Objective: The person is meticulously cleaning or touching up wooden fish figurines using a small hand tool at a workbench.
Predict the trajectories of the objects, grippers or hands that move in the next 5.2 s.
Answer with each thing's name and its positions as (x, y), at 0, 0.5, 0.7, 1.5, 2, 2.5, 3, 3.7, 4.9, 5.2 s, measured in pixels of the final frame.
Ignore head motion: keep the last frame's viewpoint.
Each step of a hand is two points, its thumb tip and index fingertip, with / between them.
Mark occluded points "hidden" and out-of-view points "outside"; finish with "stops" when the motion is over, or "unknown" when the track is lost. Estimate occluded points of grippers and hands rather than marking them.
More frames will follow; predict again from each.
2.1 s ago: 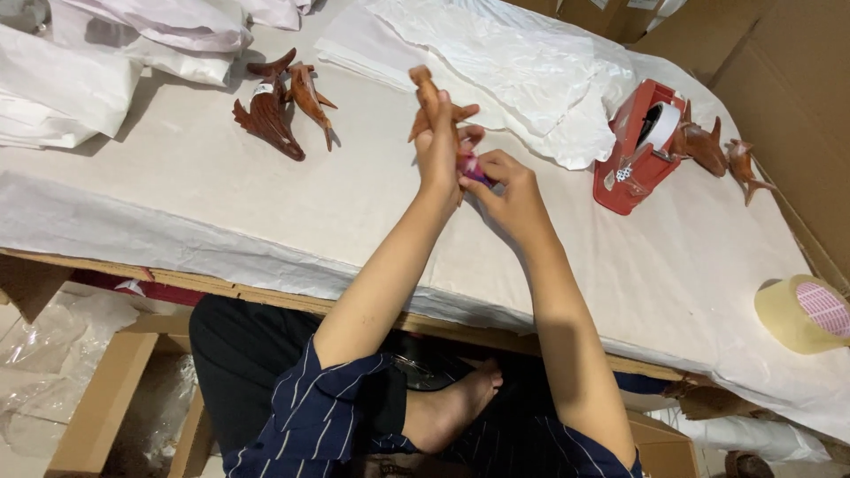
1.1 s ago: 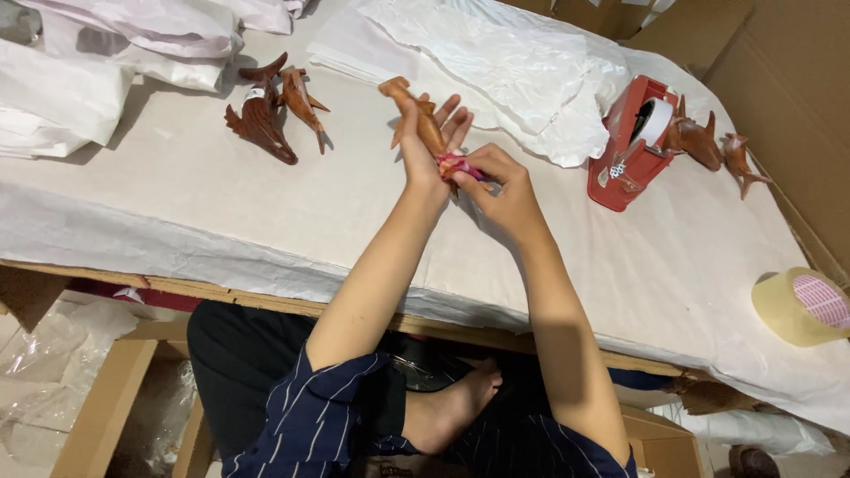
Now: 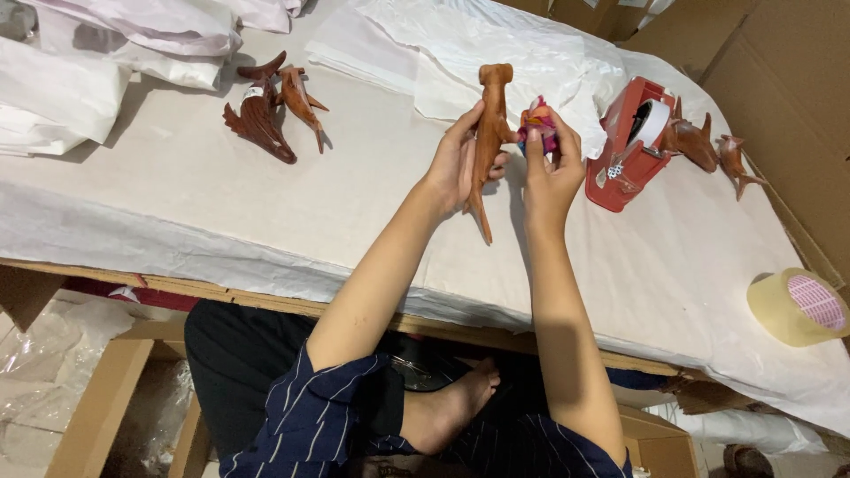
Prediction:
wooden hammerhead shark figurine: (490, 133) (482, 139) (481, 142) (488, 134) (502, 136) (510, 127) (500, 117) (502, 128) (518, 135) (518, 130)
small pink multicolored cloth: (537, 127) (547, 127) (524, 126) (521, 141) (537, 141) (554, 135) (541, 136) (531, 125) (574, 117) (565, 111)
left hand: (480, 100)/(508, 117) (483, 98)/(511, 126) (486, 102)/(500, 128) (492, 94)/(510, 130) (508, 100)/(516, 132) (526, 126)/(523, 134) (510, 111)/(514, 132) (514, 115)/(514, 144) (520, 161)/(515, 134) (515, 152)/(505, 123)
right hand: (533, 131)/(551, 107) (549, 135)/(559, 107) (521, 143)/(520, 112) (515, 135)/(515, 119) (535, 127)/(531, 133) (555, 118)/(553, 125) (539, 123)/(539, 121) (519, 122)/(531, 100) (557, 110)/(554, 106) (554, 114)/(545, 111)

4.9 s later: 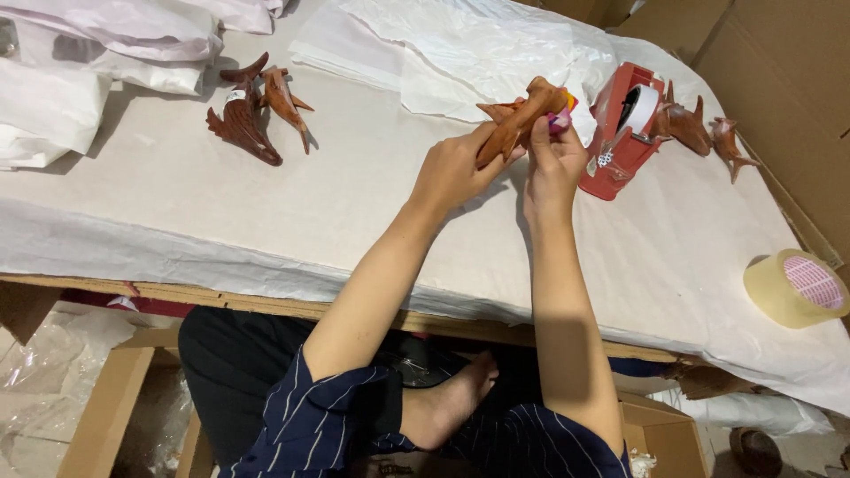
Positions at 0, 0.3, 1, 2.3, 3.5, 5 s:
wooden hammerhead shark figurine: (505, 134) (504, 129) (514, 126) (523, 138) (491, 118) (488, 123)
small pink multicolored cloth: (558, 116) (549, 109) (563, 124) (562, 114) (548, 126) (540, 124)
left hand: (508, 160)/(501, 133) (503, 152)/(491, 123) (509, 146)/(502, 122) (516, 161)/(508, 139) (449, 118)/(478, 101) (468, 117)/(481, 101)
right hand: (541, 109)/(538, 105) (539, 113)/(530, 110) (570, 114)/(556, 115) (585, 116)/(588, 104) (557, 113)/(568, 105) (572, 108)/(544, 105)

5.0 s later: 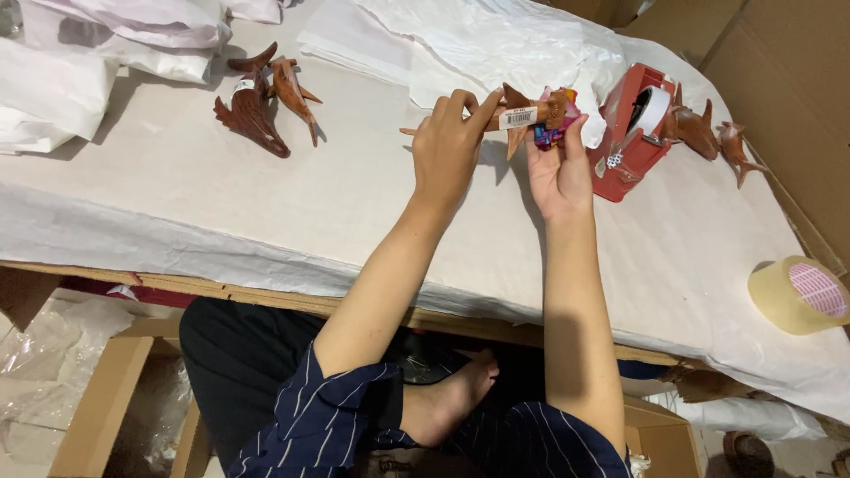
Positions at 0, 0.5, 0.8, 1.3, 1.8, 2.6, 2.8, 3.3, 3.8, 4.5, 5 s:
wooden hammerhead shark figurine: (502, 119) (513, 123) (515, 116) (519, 121) (510, 112) (482, 92) (490, 96) (510, 111) (506, 108) (515, 118) (494, 108)
small pink multicolored cloth: (554, 122) (566, 128) (551, 135) (560, 127) (545, 121) (532, 115) (536, 118) (543, 108) (536, 109) (554, 112) (519, 126)
left hand: (481, 112)/(496, 97) (515, 134)/(510, 102) (509, 129)/(511, 97) (520, 144)/(516, 106) (513, 134)/(502, 103) (485, 105)/(473, 81) (485, 104)/(483, 89) (499, 96)/(519, 114) (500, 101)/(515, 110) (513, 110)/(514, 131) (486, 91)/(498, 116)
right hand: (587, 107)/(558, 102) (566, 116)/(560, 124) (565, 111)/(549, 125) (581, 102)/(557, 115) (544, 109)/(526, 117) (536, 114)/(518, 125) (562, 111)/(526, 110) (537, 113)/(551, 87) (530, 116)/(541, 90) (546, 116)/(563, 89) (507, 127)/(495, 116)

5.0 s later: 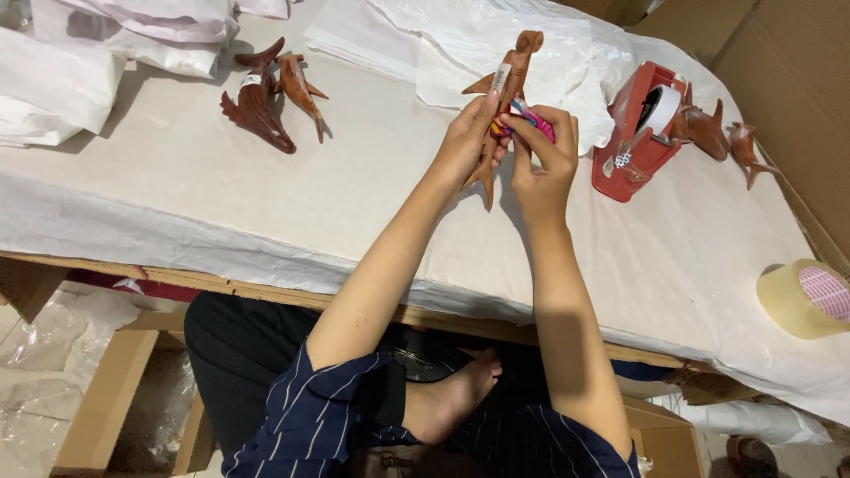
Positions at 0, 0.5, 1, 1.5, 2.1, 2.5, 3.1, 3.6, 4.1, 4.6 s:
wooden hammerhead shark figurine: (502, 106) (501, 112) (461, 94) (522, 121) (525, 124) (516, 117) (452, 92) (530, 142) (519, 129) (523, 140)
small pink multicolored cloth: (527, 125) (528, 124) (505, 134) (545, 119) (548, 128) (538, 115) (471, 147) (570, 120) (540, 102) (557, 94)
left hand: (494, 89)/(506, 115) (493, 93)/(514, 104) (443, 79)/(476, 76) (512, 107)/(527, 136) (520, 114)/(527, 115) (510, 109)/(522, 120) (440, 76)/(453, 71) (533, 136)/(532, 130) (520, 117)/(527, 106) (525, 126)/(529, 112)
right hand: (515, 126)/(503, 114) (519, 126)/(517, 101) (508, 131)/(495, 124) (543, 113)/(555, 87) (564, 114)/(542, 133) (534, 123)/(549, 84) (484, 144)/(473, 126) (567, 121)/(573, 102) (538, 118)/(548, 95) (548, 128)/(548, 88)

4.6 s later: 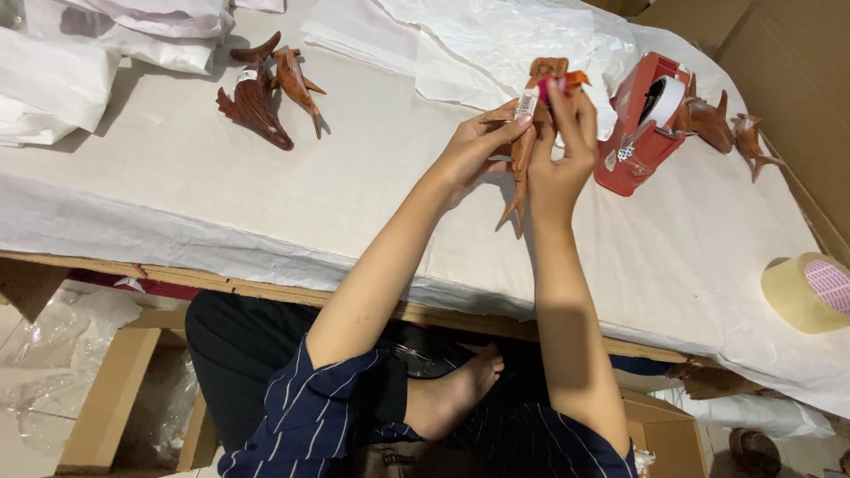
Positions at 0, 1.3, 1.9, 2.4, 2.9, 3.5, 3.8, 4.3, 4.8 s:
wooden hammerhead shark figurine: (526, 133) (447, 79) (440, 76) (492, 69) (472, 62) (538, 94) (526, 80) (490, 67) (480, 73)
small pink multicolored cloth: (560, 86) (516, 122) (551, 93) (524, 113) (533, 134) (559, 110) (546, 105) (515, 121) (508, 132)
left hand: (528, 119)/(532, 105) (418, 70)/(454, 63) (454, 75)/(441, 61) (503, 97)/(481, 49) (489, 85)/(439, 37) (532, 131)/(529, 69) (531, 125)/(509, 54) (507, 96)/(471, 40) (487, 84)/(462, 52)
right hand: (551, 121)/(552, 80) (500, 130)/(506, 114) (540, 112)/(552, 83) (518, 127)/(518, 96) (507, 121)/(514, 113) (567, 106)/(553, 94) (543, 114)/(549, 95) (502, 129)/(511, 108) (502, 128)/(499, 134)

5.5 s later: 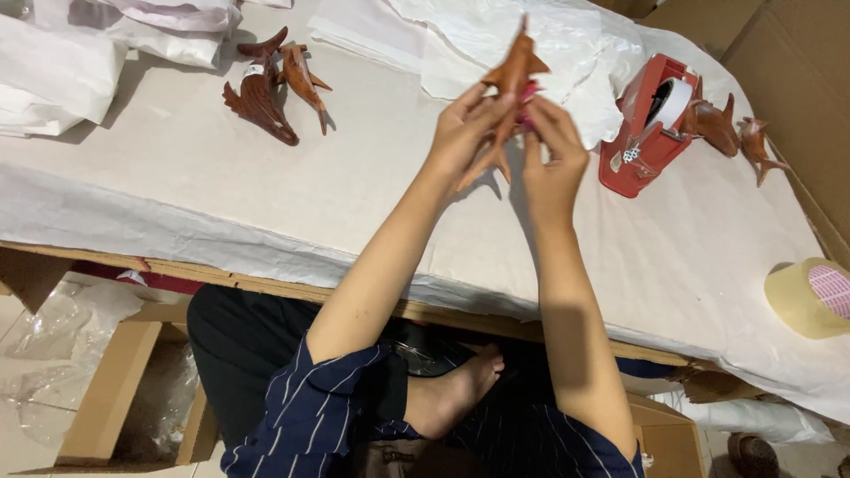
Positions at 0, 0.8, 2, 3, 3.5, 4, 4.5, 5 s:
wooden hammerhead shark figurine: (507, 96) (413, 59) (320, 100) stops
small pink multicolored cloth: (529, 106) (479, 152) (474, 146) (522, 135) (577, 136) outside hidden hidden
left hand: (513, 100)/(514, 73) (429, 75)/(384, 41) (399, 96)/(402, 72) (463, 118)/(470, 103) (465, 134)/(462, 115) (494, 147)/(482, 123) (519, 149)/(507, 126) (527, 145)/(519, 116)
right hand: (530, 130)/(523, 103) (496, 150)/(475, 143) (491, 144)/(472, 137) (506, 129)/(518, 123) (577, 118)/(584, 109) outside (785, 99)/(788, 113) (788, 110)/(806, 118)

